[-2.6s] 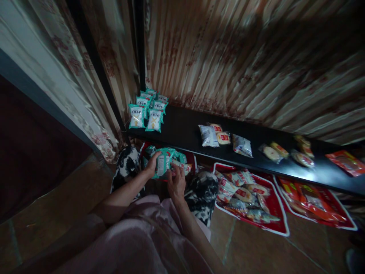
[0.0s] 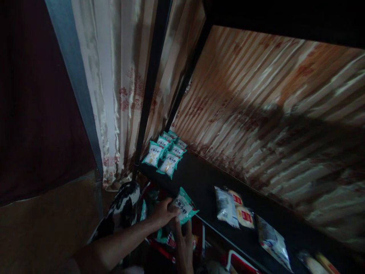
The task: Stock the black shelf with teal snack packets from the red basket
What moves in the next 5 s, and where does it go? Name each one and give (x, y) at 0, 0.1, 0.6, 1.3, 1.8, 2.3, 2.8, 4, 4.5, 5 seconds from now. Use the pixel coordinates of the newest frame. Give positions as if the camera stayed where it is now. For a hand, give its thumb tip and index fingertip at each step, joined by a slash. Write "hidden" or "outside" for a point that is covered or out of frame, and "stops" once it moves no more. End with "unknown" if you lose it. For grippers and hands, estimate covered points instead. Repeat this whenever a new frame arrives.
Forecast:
teal snack packet: (183, 206) (182, 204) (188, 190) (195, 177) (197, 168) (196, 162) (193, 157) (191, 156) stops
left hand: (179, 211)/(177, 204) (178, 207)/(176, 202) (183, 194)/(179, 186) (188, 182)/(186, 172) (190, 176)/(190, 169) (192, 169)/(191, 164) (191, 164)/(191, 161) (190, 165)/(190, 161) (187, 189)/(190, 191) (170, 209)/(172, 201)
right hand: (177, 221)/(179, 212) (176, 216)/(177, 209) (184, 200)/(185, 196) (194, 183)/(193, 183) (196, 174)/(195, 175) (196, 166)/(197, 168) (195, 160)/(197, 161) (192, 164)/(197, 162) (194, 188)/(193, 182) (188, 227)/(191, 219)

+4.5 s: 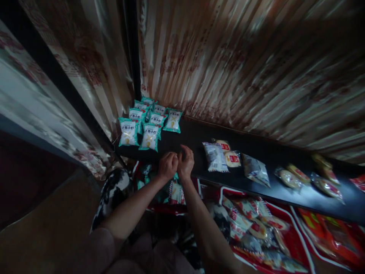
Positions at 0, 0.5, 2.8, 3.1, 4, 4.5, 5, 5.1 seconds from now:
left hand: (175, 156)/(179, 157) (164, 179)/(165, 171) (152, 202)/(160, 189) (149, 196)/(156, 187) (153, 187)/(147, 180) (154, 187)/(155, 189) stops
right hand: (182, 153)/(180, 147) (185, 186)/(187, 178) (177, 197)/(176, 194) (174, 201)/(176, 199) (168, 207)/(174, 200) (168, 208)/(172, 201) (168, 206)/(178, 194) (168, 206)/(178, 193)

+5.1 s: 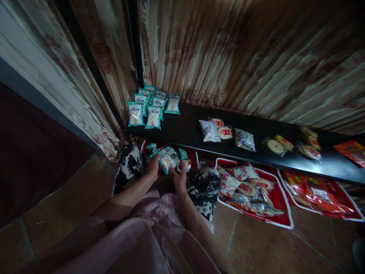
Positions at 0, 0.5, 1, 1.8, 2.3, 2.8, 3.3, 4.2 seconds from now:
left hand: (159, 155)/(160, 156) (160, 154)/(161, 155) (162, 152)/(163, 156) (167, 157)/(166, 154) (167, 159)/(165, 155) stops
right hand: (172, 167)/(179, 160) (172, 168)/(171, 162) (166, 169)/(171, 160) (175, 166)/(176, 162) (178, 166)/(173, 165) (179, 165)/(175, 164) (178, 167)/(175, 166) (176, 165)/(174, 163)

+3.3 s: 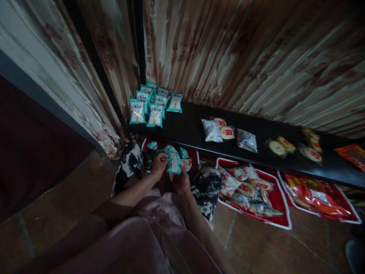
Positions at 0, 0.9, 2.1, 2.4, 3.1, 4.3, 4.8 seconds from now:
teal snack packet: (173, 162) (172, 162) (172, 156) (168, 156) (169, 154) (176, 145) (178, 128)
right hand: (179, 166)/(176, 165) (178, 164)/(175, 162) (168, 167)/(175, 160) (164, 171)/(171, 159) (168, 170)/(169, 163) (176, 153)/(177, 150) (177, 136)/(179, 131)

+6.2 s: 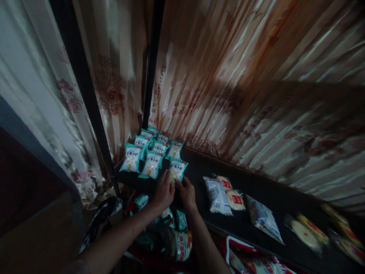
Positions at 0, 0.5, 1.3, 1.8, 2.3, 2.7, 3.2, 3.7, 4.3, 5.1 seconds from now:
teal snack packet: (177, 170) (177, 163) (176, 157) (176, 154) (176, 153) (175, 154) (174, 154) (175, 153) (175, 154) (173, 157)
left hand: (171, 185)/(171, 172) (173, 175)/(172, 164) (174, 168)/(172, 159) (174, 163)/(169, 154) (173, 156)/(169, 152) unknown
right hand: (177, 178)/(179, 175) (178, 171)/(179, 167) (176, 164)/(180, 161) (177, 160)/(181, 159) (177, 157)/(180, 154) (176, 156)/(180, 154) (175, 156)/(180, 153) (175, 156)/(180, 154) (176, 158)/(182, 156) (176, 175)/(178, 170)

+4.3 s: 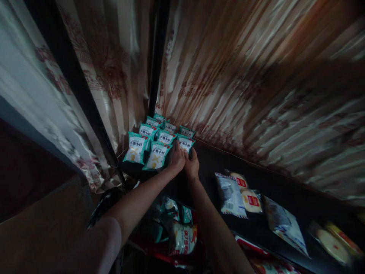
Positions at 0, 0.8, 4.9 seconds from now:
left hand: (183, 150)/(179, 140) (177, 176)/(180, 167) (160, 214)/(157, 209)
right hand: (186, 151)/(192, 148) (185, 170)/(187, 164) unknown

